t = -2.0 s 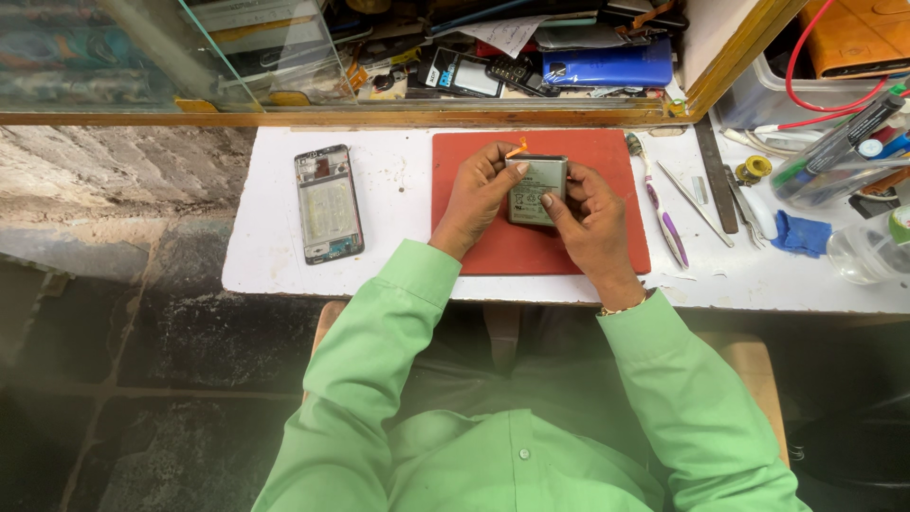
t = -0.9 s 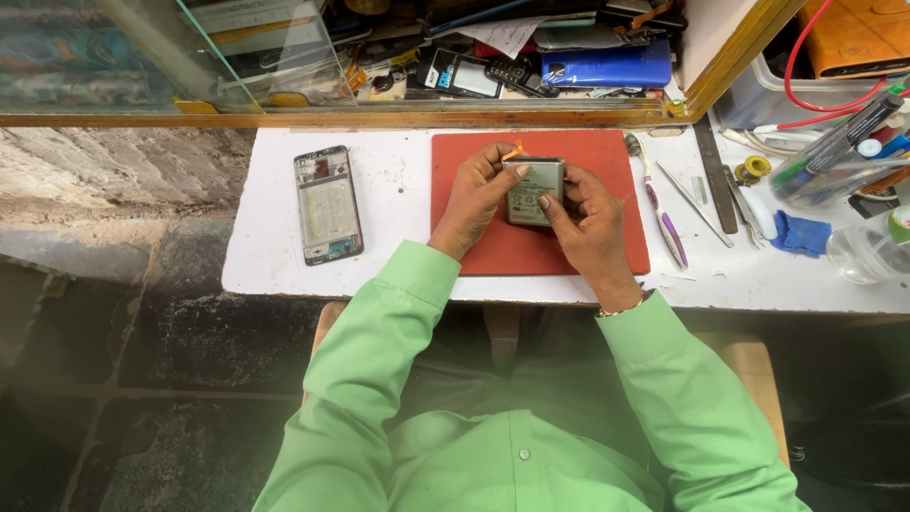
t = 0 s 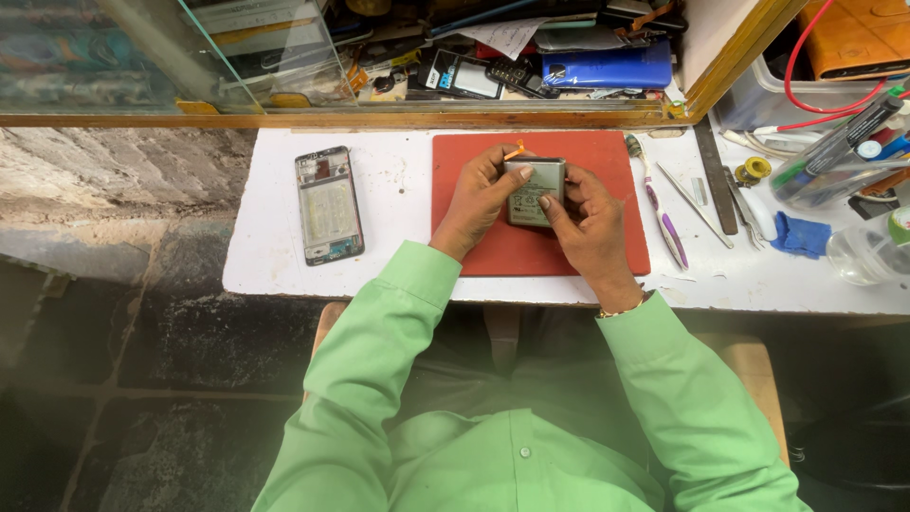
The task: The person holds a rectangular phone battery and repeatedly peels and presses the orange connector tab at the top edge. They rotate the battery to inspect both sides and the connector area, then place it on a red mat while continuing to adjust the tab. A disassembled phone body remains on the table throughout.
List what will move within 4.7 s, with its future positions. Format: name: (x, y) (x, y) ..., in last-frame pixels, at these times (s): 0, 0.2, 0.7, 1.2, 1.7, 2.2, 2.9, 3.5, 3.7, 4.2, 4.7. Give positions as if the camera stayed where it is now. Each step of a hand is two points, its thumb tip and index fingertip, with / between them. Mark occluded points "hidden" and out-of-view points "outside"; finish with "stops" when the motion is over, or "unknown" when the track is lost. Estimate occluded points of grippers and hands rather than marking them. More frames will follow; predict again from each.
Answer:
left hand: (528, 170)/(532, 160) (526, 169)/(531, 161) (525, 169)/(526, 165) (525, 167)/(527, 165) (527, 167)/(534, 162) (526, 168)/(532, 164) (527, 171)/(526, 167) (538, 184)/(536, 156) stops
right hand: (543, 201)/(553, 167) (541, 201)/(552, 168) (540, 202)/(551, 167) (536, 203)/(548, 170) (538, 202)/(551, 171) (536, 203)/(549, 173) (533, 204)/(547, 171) (555, 193)/(559, 161) (567, 190)/(561, 161) (572, 167)/(563, 158) (569, 163)/(562, 159)

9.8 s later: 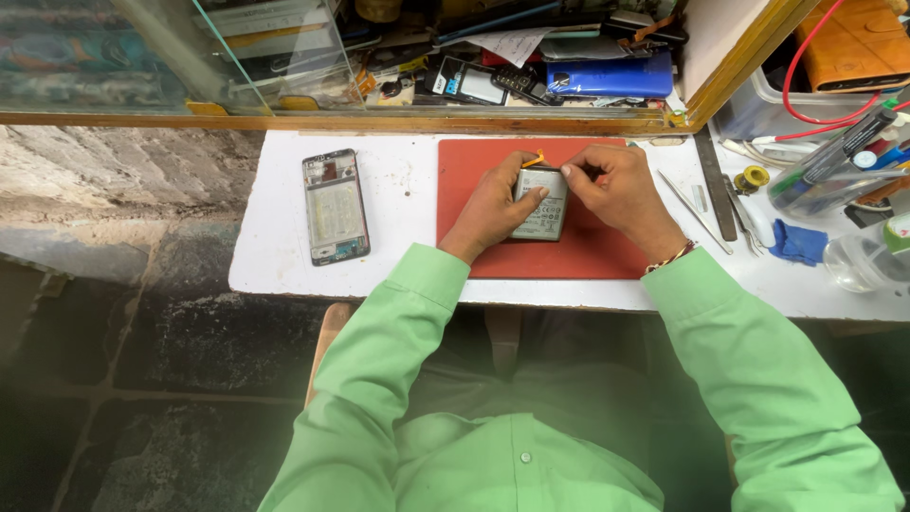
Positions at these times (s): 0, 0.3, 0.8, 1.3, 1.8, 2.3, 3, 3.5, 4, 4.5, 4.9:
left hand: (547, 189)/(541, 162) (548, 190)/(542, 162) (546, 192)/(540, 162) (546, 191)/(538, 163) (529, 174)/(530, 157) (528, 171)/(526, 164) (529, 172)/(523, 168) (523, 163)/(519, 170) (524, 161)/(522, 169) (508, 154)/(523, 153) (504, 152)/(516, 157)
right hand: (570, 171)/(574, 175) (562, 180)/(562, 174) (558, 177)/(559, 179) (558, 175)/(556, 177) (538, 192)/(538, 168) (535, 193)/(538, 161) (533, 197)/(538, 164) (543, 190)/(543, 162) (541, 192)/(541, 166) (554, 185)/(557, 169) (562, 183)/(560, 165)

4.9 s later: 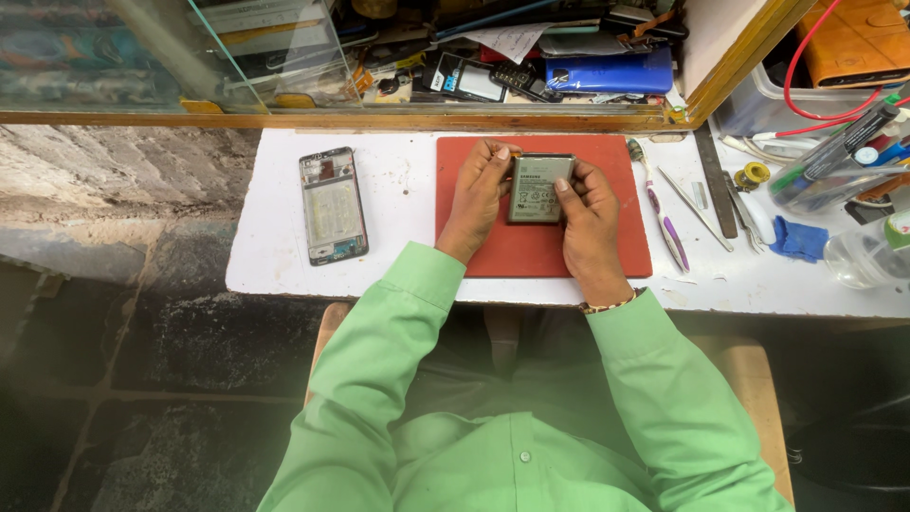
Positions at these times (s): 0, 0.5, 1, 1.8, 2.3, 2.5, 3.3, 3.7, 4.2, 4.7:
grey phone battery with orange connector tab: (540, 189) (545, 174) (552, 171) (547, 170) (543, 177) (532, 186) stops
left hand: (503, 150)/(514, 155) (506, 150)/(520, 152) (496, 159)/(513, 130) (503, 165)/(516, 156) (516, 158)/(515, 154) (515, 157)/(511, 158) (531, 161)/(529, 165) (509, 151)/(519, 165) (488, 144)/(513, 161) (479, 146)/(512, 161)
right hand: (561, 180)/(559, 162) (555, 188)/(565, 176) (561, 205)/(549, 202) (559, 187)/(564, 180) (560, 175)/(561, 163) (549, 180)/(549, 167) (567, 163)/(561, 175) (570, 160)/(556, 169) (559, 164)/(551, 153) (563, 166)/(555, 154)

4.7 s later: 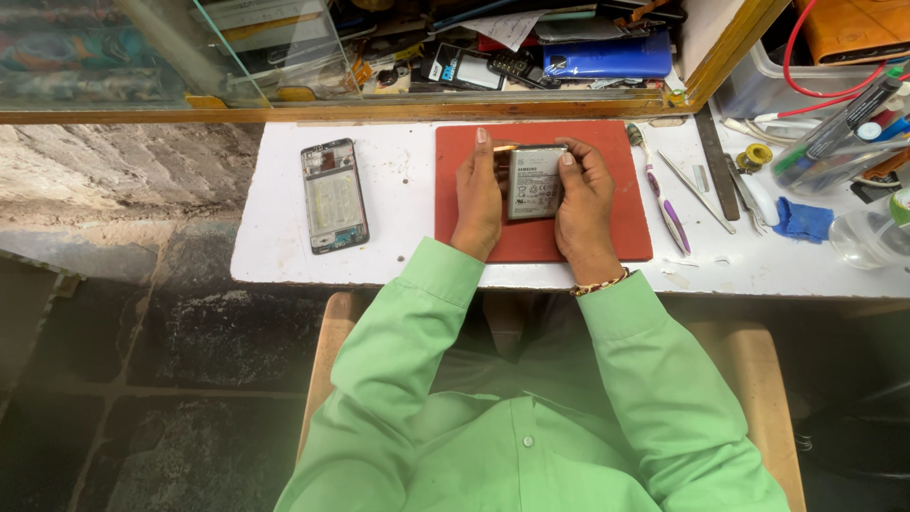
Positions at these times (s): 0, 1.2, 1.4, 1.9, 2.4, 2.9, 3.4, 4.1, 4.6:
small metal razor blade: (701, 178) (701, 178) (701, 178) (701, 178) (719, 223) (740, 276) (718, 286) (553, 168) (531, 167)
left hand: (480, 137)/(513, 152) (509, 176)/(509, 156) (508, 176)/(508, 156) (516, 177)/(517, 159) (513, 176)/(514, 156) (517, 174)/(516, 157) (530, 175)/(527, 166) (543, 185)/(541, 177) (542, 186)/(542, 178)
right hand: (565, 155)/(556, 143) outside outside (716, 185)/(696, 173) (691, 225)/(685, 190) (735, 298)/(737, 268) (733, 299)/(738, 296) (566, 178)/(565, 168) (546, 167)/(544, 159)

